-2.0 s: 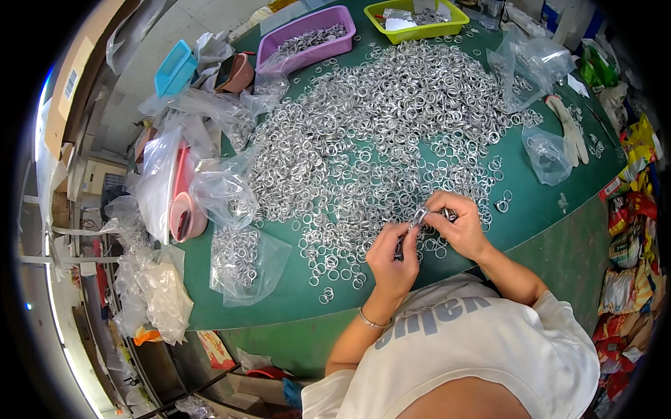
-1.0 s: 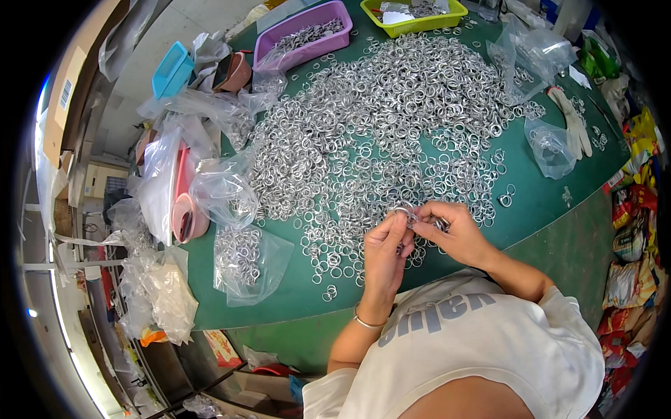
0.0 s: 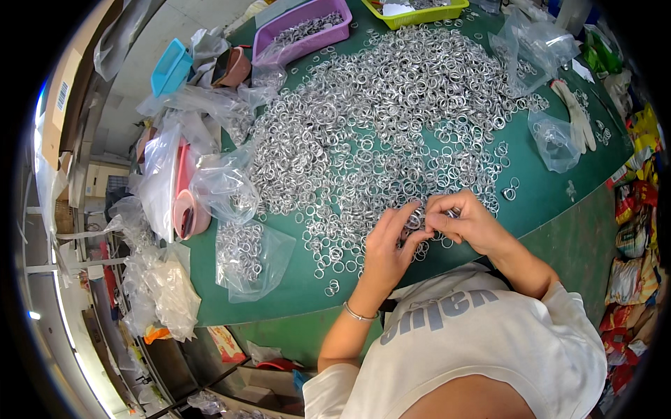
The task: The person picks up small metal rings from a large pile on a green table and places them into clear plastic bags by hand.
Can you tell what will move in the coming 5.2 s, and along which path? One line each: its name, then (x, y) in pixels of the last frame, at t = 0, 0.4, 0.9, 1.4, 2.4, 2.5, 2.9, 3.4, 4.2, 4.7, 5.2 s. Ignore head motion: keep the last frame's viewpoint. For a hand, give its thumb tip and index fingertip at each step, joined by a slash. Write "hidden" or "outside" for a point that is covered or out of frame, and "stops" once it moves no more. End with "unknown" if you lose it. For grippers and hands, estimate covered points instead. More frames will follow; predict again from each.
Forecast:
stack of silver metal rings: (417, 221) (418, 235) (418, 226) (418, 229) (418, 226) (419, 227) (424, 238) (423, 251) (415, 226) (414, 228) (409, 230)
left hand: (425, 231)/(415, 204) (425, 244)/(420, 220) (419, 233)/(416, 210) (414, 241)/(416, 216) (410, 224)/(421, 216) (413, 228)/(420, 216) (413, 232)/(425, 230) (415, 236)/(433, 253) (410, 222)/(422, 218) (414, 231)/(413, 218) (406, 231)/(409, 232)
right hand: (426, 220)/(426, 230) (428, 227)/(431, 244) (426, 223)/(430, 232) (426, 224)/(440, 230) (427, 223)/(439, 229) (429, 225)/(441, 229) (434, 226)/(436, 224) (433, 245)/(436, 240) (427, 221)/(434, 221) (427, 227)/(438, 226) (422, 227)/(433, 232)

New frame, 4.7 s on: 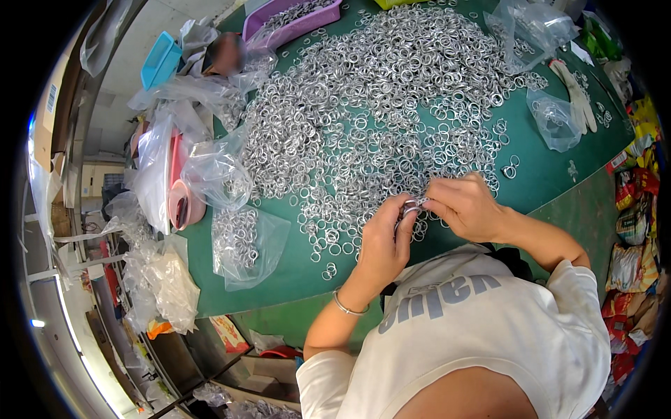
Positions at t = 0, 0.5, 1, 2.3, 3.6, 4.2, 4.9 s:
stack of silver metal rings: (411, 206) (407, 208) (397, 222) hidden (251, 256) (240, 248) (246, 257)
single silver metal ring: hidden (413, 204) (595, 132) hidden hidden hidden hidden
left hand: (411, 210)/(409, 197) (402, 211)/(406, 211) (393, 197)/(403, 197) outside (243, 258)/(244, 254) (223, 253)/(226, 246) (353, 207)/(338, 188)
right hand: (424, 205)/(435, 203) (419, 205)/(431, 211) (602, 124)/(592, 126) (468, 118)/(465, 112) (391, 210)/(390, 207) (400, 217)/(394, 205) (423, 185)/(414, 172)

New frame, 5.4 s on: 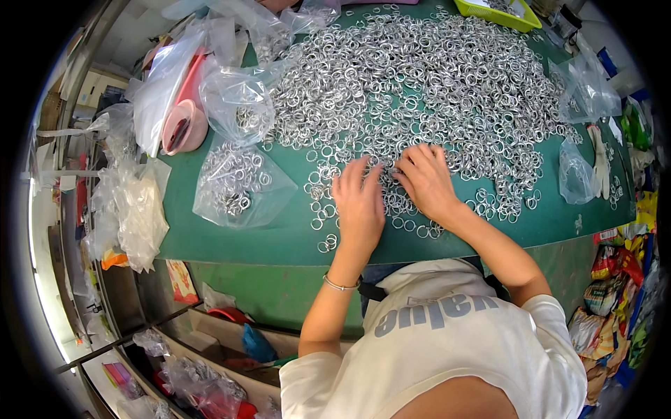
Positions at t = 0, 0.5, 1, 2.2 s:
left hand: (371, 189)/(375, 170) (397, 157)/(397, 144) (366, 159)/(377, 147) (393, 159)/(387, 152)
right hand: (401, 179)/(405, 170) (426, 162)/(423, 153) (409, 163)/(413, 155) (440, 143)/(434, 155)

